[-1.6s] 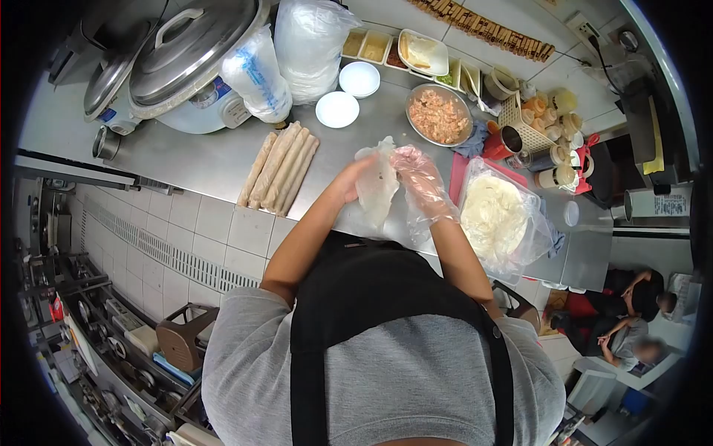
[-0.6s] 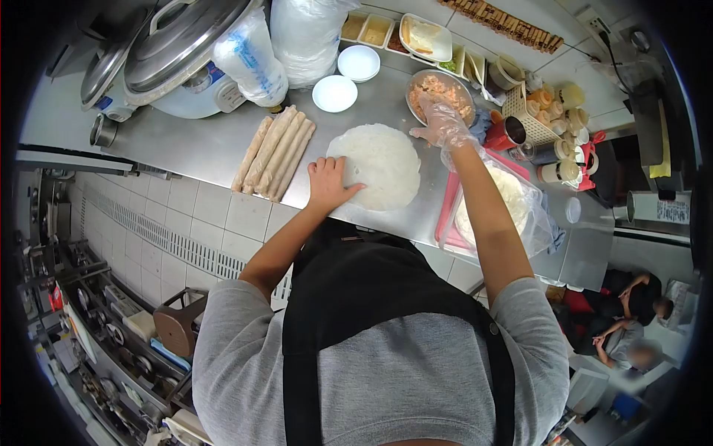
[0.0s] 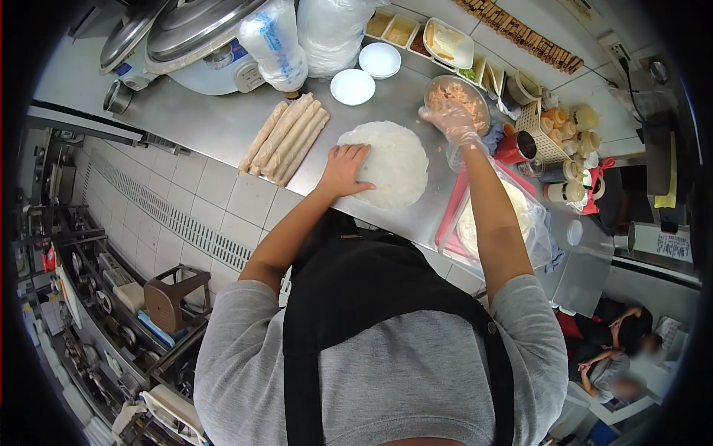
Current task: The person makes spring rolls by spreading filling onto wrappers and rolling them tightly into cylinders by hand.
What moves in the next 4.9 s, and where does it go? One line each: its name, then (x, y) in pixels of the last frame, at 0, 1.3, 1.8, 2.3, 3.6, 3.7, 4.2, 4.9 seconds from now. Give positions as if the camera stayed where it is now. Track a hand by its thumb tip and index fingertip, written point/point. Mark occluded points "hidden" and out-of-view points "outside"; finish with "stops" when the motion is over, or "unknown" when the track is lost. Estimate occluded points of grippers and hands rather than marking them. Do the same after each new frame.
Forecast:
portion of pink-orange minced filling: (448, 107) (398, 171) (402, 172) (414, 153) (361, 151) (361, 150) (359, 151) (355, 148)
left hand: (373, 188)/(370, 147) (352, 179)/(350, 155) (378, 179)/(380, 155) (379, 182)/(375, 153) (350, 166)/(356, 141) (349, 166)/(356, 141) (337, 164)/(348, 140) (344, 162)/(352, 134)
right hand: (429, 113)/(442, 105) (393, 159)/(395, 160) (406, 157)/(401, 160) (406, 153)/(410, 152) (374, 165)/(372, 160) (380, 161)/(379, 155) (430, 108)/(431, 102) (347, 152)/(355, 154)

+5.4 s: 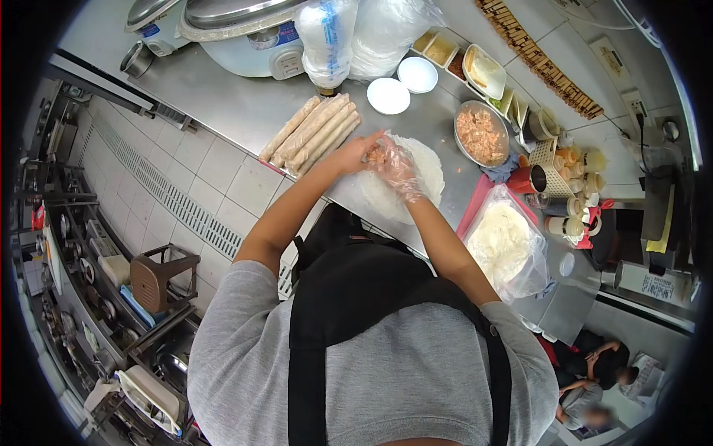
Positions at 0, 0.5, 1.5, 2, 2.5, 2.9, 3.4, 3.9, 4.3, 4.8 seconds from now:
portion of pink-orange minced filling: (378, 158) (382, 161) (380, 162) (389, 167) (379, 161) (376, 161) (385, 165) (382, 162) stops
left hand: (369, 171)/(385, 131) (370, 166)/(376, 154) (372, 165)/(378, 157) (373, 166)/(380, 156) (371, 162)/(374, 155) (370, 165)/(378, 145) (370, 167)/(376, 157) (373, 165)/(376, 158) (371, 164)/(371, 159) (373, 165)/(379, 140)
right hand: (374, 165)/(384, 135) (389, 160)/(395, 137) (380, 169)/(391, 135) (399, 177)/(414, 144) (375, 162)/(384, 130) (372, 166)/(383, 128) (396, 177)/(403, 143) (387, 165)/(397, 134) (392, 170)/(397, 141) (373, 163)/(388, 131)

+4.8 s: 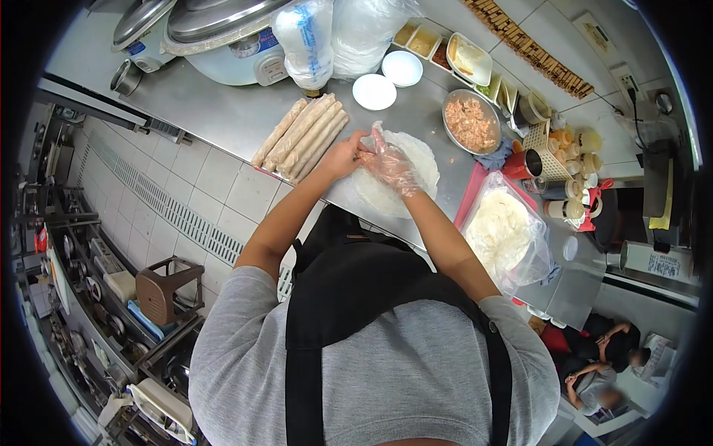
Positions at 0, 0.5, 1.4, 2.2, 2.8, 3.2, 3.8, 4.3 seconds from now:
portion of pink-orange minced filling: (368, 157) (380, 162) (386, 164) (378, 161) (390, 167) stops
left hand: (364, 162)/(368, 136) (366, 163)/(372, 150) (381, 165)/(384, 158) (362, 166)/(370, 149) (370, 167)/(377, 153) (387, 177)/(394, 158) (397, 181)/(401, 166) (382, 171)/(382, 148)
right hand: (364, 160)/(376, 127) (388, 174)/(399, 138) (393, 167)/(395, 142) (390, 175)/(395, 137) (413, 176)/(424, 140) (396, 175)/(406, 137) (408, 180)/(418, 148) (414, 183)/(423, 148)

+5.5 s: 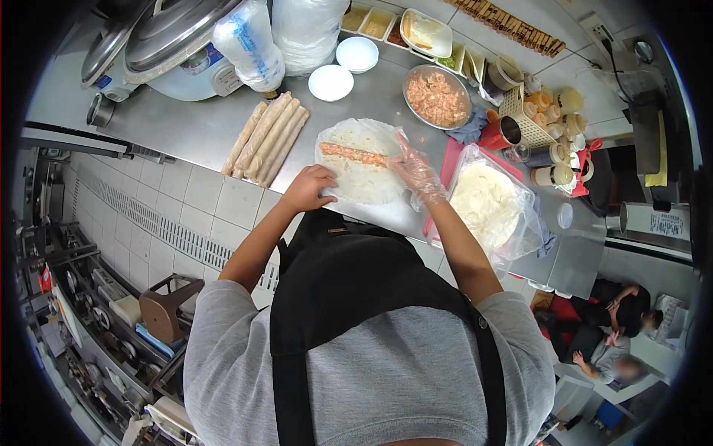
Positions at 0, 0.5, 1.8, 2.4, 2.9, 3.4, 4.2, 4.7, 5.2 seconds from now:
round white spring roll wrapper: (362, 161) (362, 161) (362, 161) (362, 161) (362, 161) (364, 160) (366, 142) stops
left hand: (332, 200)/(334, 187) (328, 188)/(328, 184) (324, 182)/(325, 178) (334, 153)/(337, 134) (328, 157)/(331, 137) (329, 189)/(332, 185) (346, 125)/(346, 122) (358, 131)/(366, 113) (366, 163)/(377, 139)
right hand: (395, 167)/(400, 132) (386, 164)/(395, 130) (405, 168)/(412, 139) (391, 173)/(397, 137) (406, 172)/(411, 145) (390, 210)/(391, 186) (391, 148)/(399, 136) (384, 159)/(389, 149) (377, 166)/(384, 144)

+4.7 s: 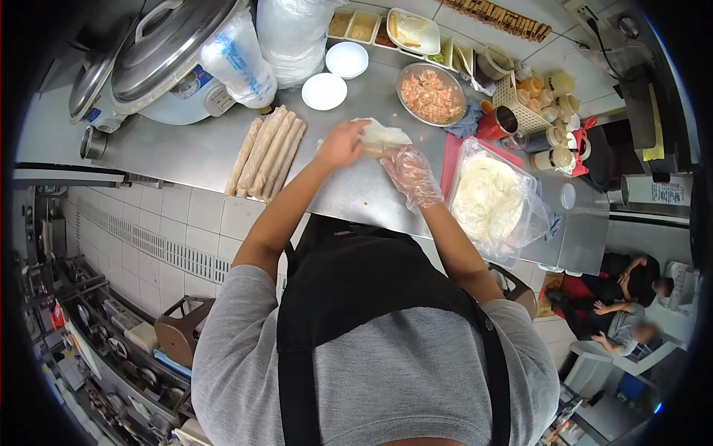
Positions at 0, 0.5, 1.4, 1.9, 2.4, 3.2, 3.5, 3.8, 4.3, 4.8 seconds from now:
round white spring roll wrapper: (369, 140) (367, 144) (361, 154) (363, 156) (356, 156) (359, 159) stops
left hand: (357, 137)/(364, 119) (369, 168)/(377, 143) (359, 176)/(360, 159) (338, 174)/(340, 161) (389, 188)/(392, 168) (377, 187)/(378, 174) (362, 184)/(362, 170) (346, 181)/(344, 167) (332, 183)/(332, 168) (331, 179)/(328, 166)
right hand: (386, 163)/(390, 152) (380, 171)/(385, 148) (373, 175)/(373, 147) (352, 176)/(349, 151) (380, 144)/(380, 138) (384, 153)/(374, 145) (376, 152)/(375, 141) (360, 162)/(362, 144) (350, 171)/(349, 149) (381, 185)/(379, 165)

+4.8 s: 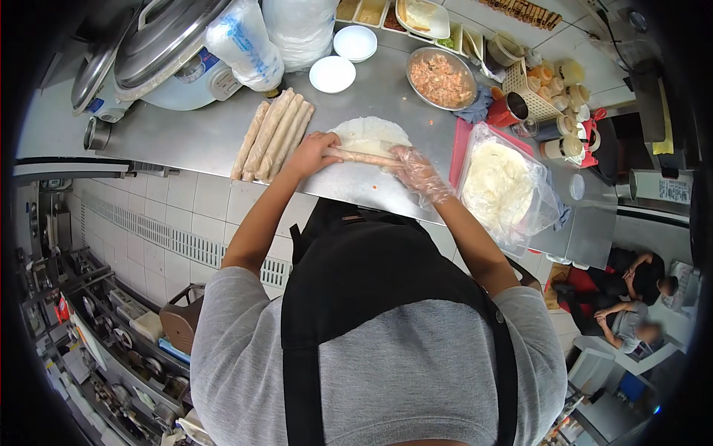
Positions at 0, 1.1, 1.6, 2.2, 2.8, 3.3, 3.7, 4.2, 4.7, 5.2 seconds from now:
left hand: (339, 162)/(336, 149) (355, 138)/(356, 124) (356, 90)/(346, 77) (366, 162)/(363, 145) (380, 176)/(372, 160) (369, 178)/(362, 161) (355, 177)/(347, 161) (368, 179)/(361, 162) (396, 182)/(392, 165) (370, 180)/(364, 163)
right hand: (391, 168)/(388, 148) (398, 151)/(398, 147) (400, 151)/(398, 146) (385, 160)/(392, 145) (384, 140)/(388, 139) (366, 143)/(364, 129) (356, 152)/(353, 135) (377, 139)/(378, 132) (388, 139)/(387, 132) (364, 167)/(368, 142)

